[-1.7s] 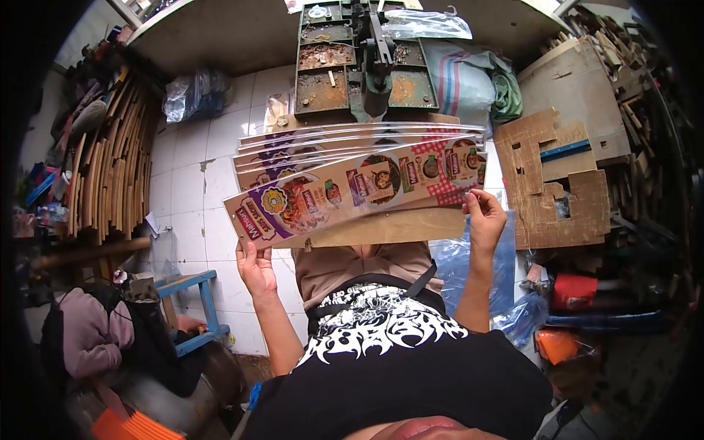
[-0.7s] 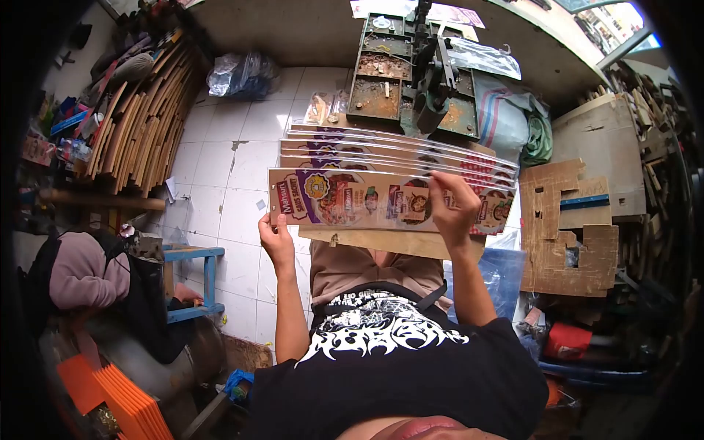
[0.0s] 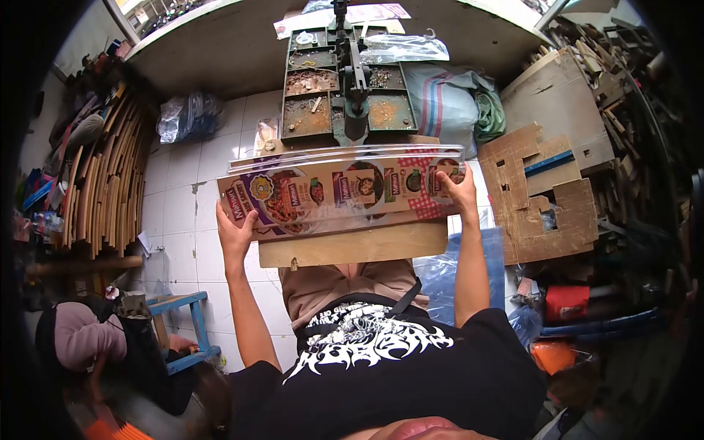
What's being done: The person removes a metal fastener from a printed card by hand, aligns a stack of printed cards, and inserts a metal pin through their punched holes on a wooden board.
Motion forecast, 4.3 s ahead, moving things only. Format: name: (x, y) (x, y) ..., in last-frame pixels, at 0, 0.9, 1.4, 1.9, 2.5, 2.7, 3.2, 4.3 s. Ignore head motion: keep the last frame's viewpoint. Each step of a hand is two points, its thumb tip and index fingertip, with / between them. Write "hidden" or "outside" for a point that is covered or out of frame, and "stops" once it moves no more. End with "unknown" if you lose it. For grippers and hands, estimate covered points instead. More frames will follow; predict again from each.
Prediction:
stack of printed sauce display cards: (345, 191) (343, 186) (341, 179) (340, 178) (338, 185) (336, 183) (333, 182) (338, 176)
left hand: (255, 212)/(224, 200) (234, 197)/(226, 182) (234, 203)/(223, 191) (241, 207)/(221, 187) (216, 193)/(217, 179) (211, 187)/(220, 173) (207, 188)/(218, 171) (193, 183)/(222, 180)
right hand: (438, 175)/(464, 163) (465, 174)/(469, 158) (468, 178)/(475, 164) (467, 184)/(469, 167) (483, 168)/(475, 157) (485, 161)/(469, 155) (477, 158)/(466, 148) (496, 156)/(476, 161)

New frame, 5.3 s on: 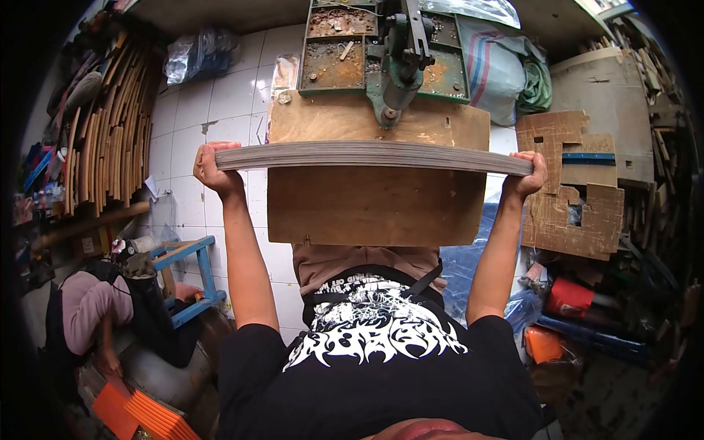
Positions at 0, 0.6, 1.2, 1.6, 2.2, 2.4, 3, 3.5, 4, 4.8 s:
stack of printed sauce display cards: (374, 154) (377, 155) (385, 155) (385, 156) (367, 146) (365, 146) (358, 162) (348, 157) (363, 161) (362, 157)
left hand: (205, 148)/(224, 149) (204, 149)/(223, 148) (184, 163)/(227, 133) (182, 164)/(222, 122) (189, 155)/(231, 139) (191, 160)/(226, 144) (192, 157)/(225, 146) stops
right hand: (538, 156)/(524, 159) (539, 158)/(523, 159) (561, 165)/(519, 147) (566, 166)/(521, 130) (556, 160)/(522, 154) (556, 159)/(523, 155) (393, 180)/(411, 145) (341, 178)/(343, 141) (340, 175)/(357, 146) (341, 174)/(357, 146)

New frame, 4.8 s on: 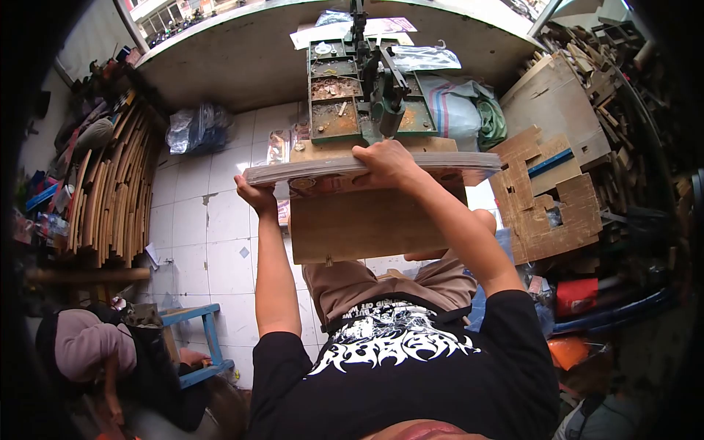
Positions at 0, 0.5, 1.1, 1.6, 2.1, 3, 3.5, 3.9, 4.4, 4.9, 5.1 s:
stack of printed sauce display cards: (372, 169) (400, 164) (401, 168) (405, 137) (540, 227) (567, 214) (544, 117) (498, 91) (452, 99) (440, 111) (443, 110)
left hand: (233, 177)/(260, 174) (231, 177)/(257, 173) (232, 177)/(256, 178) (226, 151)/(268, 130) (350, 147)/(356, 151) (365, 147)/(357, 130) (363, 146)/(350, 134) (367, 139)/(358, 125) (365, 144)/(352, 130) (371, 145)/(361, 124) (368, 145)/(359, 125)
right hand: (358, 182)/(368, 159) (365, 179)/(369, 158) (363, 181)/(367, 160) (404, 177)/(416, 155) (539, 256)/(553, 251) (553, 248)/(570, 249) (527, 150)/(537, 153) (467, 137)/(471, 140) (419, 132)/(420, 137) (402, 160)/(414, 150) (406, 163)/(416, 152)

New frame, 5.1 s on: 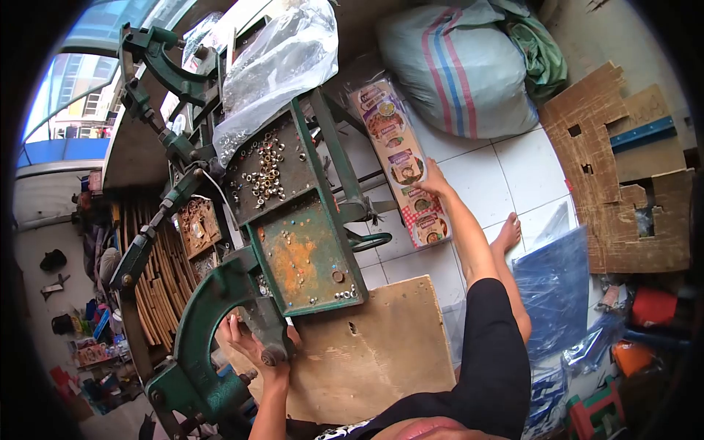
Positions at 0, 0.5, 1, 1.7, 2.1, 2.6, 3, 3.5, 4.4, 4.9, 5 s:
stack of printed sauce display cards: (401, 163) (359, 212) hidden hidden hidden hidden hidden hidden hidden hidden hidden
left hand: (265, 326)/(232, 317) (257, 342)/(245, 325) (248, 350)/(224, 334) (238, 396)/(218, 376) (258, 408)/(260, 395) (267, 414)/(266, 406) (266, 414)/(266, 405) (255, 399)/(254, 389) (247, 367)/(252, 363) stops
right hand: (412, 186)/(427, 156) (467, 266)/(467, 242) (472, 316)/(485, 294) (475, 323)/(483, 308) (496, 377)/(496, 362) (456, 399)/(465, 387) (455, 401)/(463, 389) (338, 426)/(334, 426) (335, 411)/(337, 410) (338, 408)/(341, 407) (332, 407)/(335, 407)

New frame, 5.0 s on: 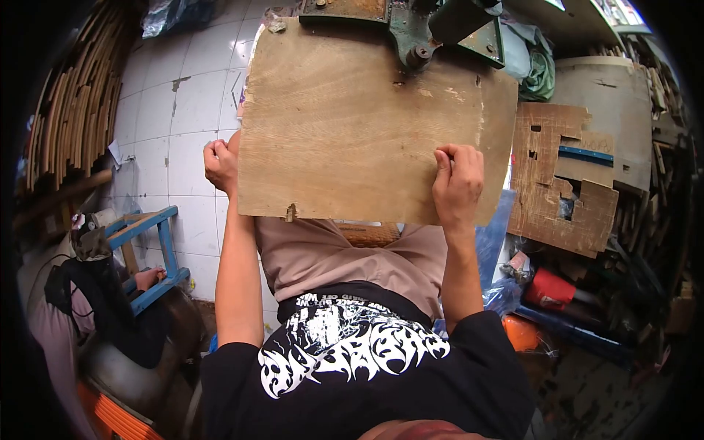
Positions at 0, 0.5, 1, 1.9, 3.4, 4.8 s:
small metal fastener: (437, 150) (456, 115) (494, 75) hidden hidden hidden
left hand: (218, 142)/(225, 143) (217, 145)/(221, 147) (221, 140)/(225, 143) (218, 144)/(224, 144) (223, 154)/(225, 154) (249, 123)/(246, 124)
right hand: (439, 151)/(444, 149) (460, 117)/(463, 118) (505, 78)/(504, 76) (492, 73)/(486, 69) (415, 140)/(416, 125) (336, 134)/(321, 92)

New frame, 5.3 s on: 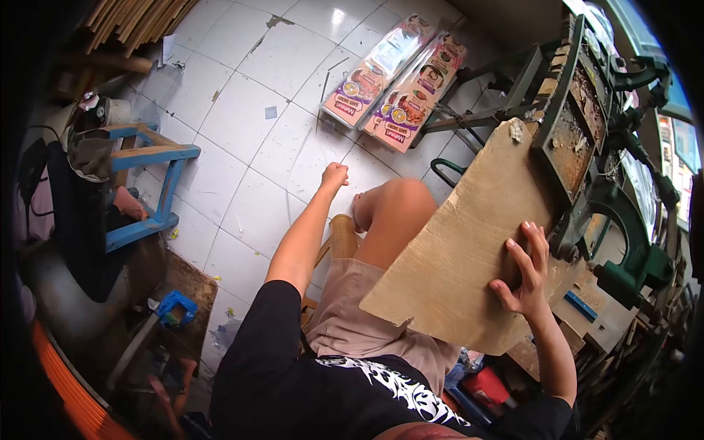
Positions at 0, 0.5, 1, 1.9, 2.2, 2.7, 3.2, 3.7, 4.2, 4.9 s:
stack of printed sauce display cards: (376, 73) (376, 73) (378, 69) (387, 57) (341, 127) (290, 261) (313, 189) (621, 327) (665, 259) (622, 289)
left hand: (346, 166)/(343, 166) (336, 118)/(330, 124) (335, 102)/(333, 108) (358, 87)/(354, 84) (304, 181)/(304, 170) (261, 292)/(254, 272) (253, 300)/(240, 259) (273, 394)/(255, 343) (319, 411)/(322, 355) (370, 425)/(387, 356)
right hand: (491, 281)/(510, 241) (491, 286)/(508, 249) (491, 292)/(510, 251) (496, 282)/(511, 244) (506, 298)/(525, 261) (516, 331)/(533, 329) (520, 365)/(529, 365) (507, 376)/(515, 379) (509, 379)/(516, 381) (527, 383)/(537, 377)

